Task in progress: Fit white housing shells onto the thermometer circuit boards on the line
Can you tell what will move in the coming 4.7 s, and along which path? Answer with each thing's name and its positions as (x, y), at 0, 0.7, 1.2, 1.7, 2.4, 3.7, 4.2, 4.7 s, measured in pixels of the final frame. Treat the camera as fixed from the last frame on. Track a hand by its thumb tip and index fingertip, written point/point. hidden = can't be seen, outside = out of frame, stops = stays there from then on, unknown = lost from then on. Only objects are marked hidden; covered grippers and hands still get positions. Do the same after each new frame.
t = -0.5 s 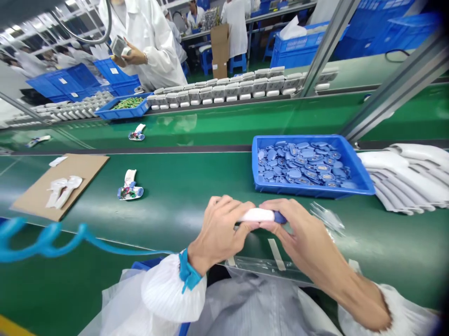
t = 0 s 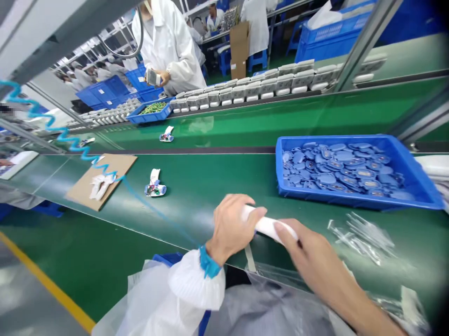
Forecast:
white thermometer with blue cap: (267, 226) (235, 210) (282, 128) stops
thermometer body with circuit board: (167, 135) (167, 135) (182, 130) (194, 127) (320, 260) (344, 219) hidden (285, 236)
small blue end cap: (299, 243) (268, 221) (227, 115) (227, 115) hidden hidden hidden hidden
left hand: (259, 206)/(252, 216) (228, 180)/(220, 195) unknown
right hand: (275, 223)/(275, 236) (271, 227)/(267, 206) unknown

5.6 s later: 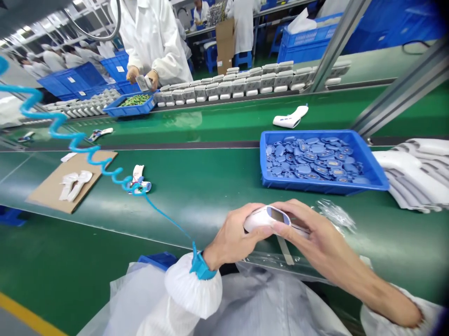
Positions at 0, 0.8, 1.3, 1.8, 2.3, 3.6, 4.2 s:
thermometer body with circuit board: (275, 219) (266, 226) (243, 208) (250, 202) (263, 204) (263, 214) (247, 216)
white housing shell: (261, 219) (264, 224) (244, 205) (250, 198) (264, 200) (264, 210) (248, 213)
small blue end cap: hidden hidden hidden (279, 177) (284, 190) (297, 239) (271, 233)
left hand: (278, 230)/(271, 214) (279, 237)/(267, 227) (227, 214)/(234, 205) (255, 196)/(252, 203) (272, 205)/(273, 199) (253, 195)/(247, 205) (237, 180)/(227, 198)
right hand: (275, 223)/(268, 210) (262, 190)/(266, 218) (287, 151)/(277, 154) (286, 178)/(277, 173) (284, 196)/(273, 185) (276, 213)/(275, 237) (260, 222)/(255, 216)

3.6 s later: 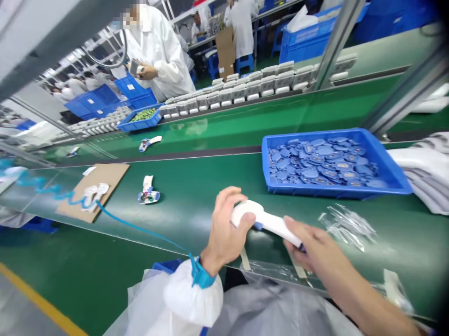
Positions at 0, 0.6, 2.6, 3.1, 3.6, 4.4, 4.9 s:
thermometer body with circuit board: (265, 221) (250, 223) (255, 111) stops
thermometer body with circuit board: (149, 143) (149, 143) (149, 143) (189, 128) (230, 177) (280, 218) (346, 210)
white housing shell: (265, 217) (250, 220) (255, 110) stops
small blue end cap: (302, 247) (275, 241) hidden hidden hidden hidden hidden
left hand: (252, 203)/(249, 213) (238, 187)/(229, 206) (178, 196)/(176, 202) (192, 131)/(187, 132) (244, 191)/(237, 186) (273, 216)/(265, 216) (287, 211)/(279, 218)
right hand: (279, 220)/(280, 245) (263, 230)/(258, 223) (273, 263)/(275, 255) unknown

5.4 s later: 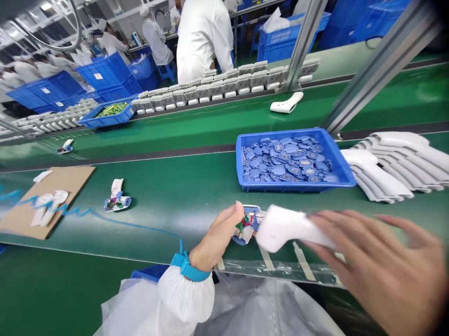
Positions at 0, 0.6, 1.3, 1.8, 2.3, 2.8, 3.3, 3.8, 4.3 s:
thermometer body with circuit board: (248, 224) (241, 229) (238, 238) (237, 230) (233, 229) (222, 207) (215, 212) (243, 211) (252, 217)
white housing shell: (319, 191) (240, 229) (239, 236) (238, 228) (234, 227) (225, 204) (216, 208) (243, 209) (252, 216)
small blue end cap: hidden hidden hidden hidden hidden hidden (263, 162) (267, 183) (273, 215)
left hand: (246, 203)/(257, 217) (263, 242)/(252, 225) (252, 240)/(253, 230) (254, 237)/(248, 222) (243, 235)/(235, 229) (225, 214)/(218, 208) (227, 206)/(225, 208) (256, 217)/(253, 201) (258, 222)/(252, 219)

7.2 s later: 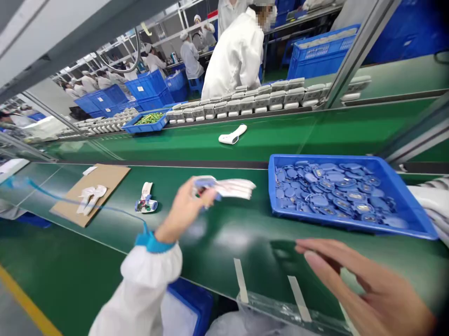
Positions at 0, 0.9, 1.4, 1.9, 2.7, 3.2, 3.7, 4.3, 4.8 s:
thermometer body with circuit board: (221, 189) (308, 285) (347, 308) (316, 295) (374, 317) outside outside outside outside
white housing shell: hidden outside outside (368, 283) (347, 312) outside (355, 331) (341, 328) (329, 325)
left hand: (213, 187)/(210, 181) (283, 246)/(277, 247) (295, 254)/(287, 256) (287, 236)/(300, 259) (326, 307)/(304, 256) (313, 310)/(310, 267) (313, 306)/(306, 260) (326, 315)/(323, 299) (329, 326)/(324, 297)

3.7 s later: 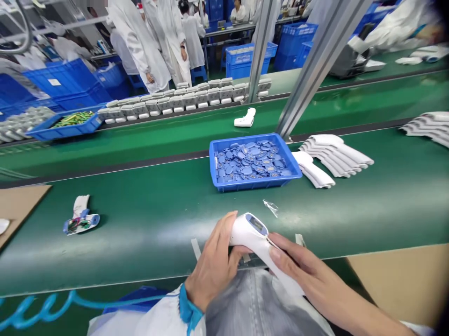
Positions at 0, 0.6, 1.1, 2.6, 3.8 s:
thermometer body with circuit board: (257, 233) (249, 242) (243, 250) (197, 210) (221, 218)
white housing shell: (261, 246) (251, 248) (242, 250) (198, 208) (221, 217)
left hand: (245, 247)/(238, 216) (253, 249)/(253, 240) (255, 255)/(253, 238) (206, 218)/(200, 214) (224, 217)/(222, 218)

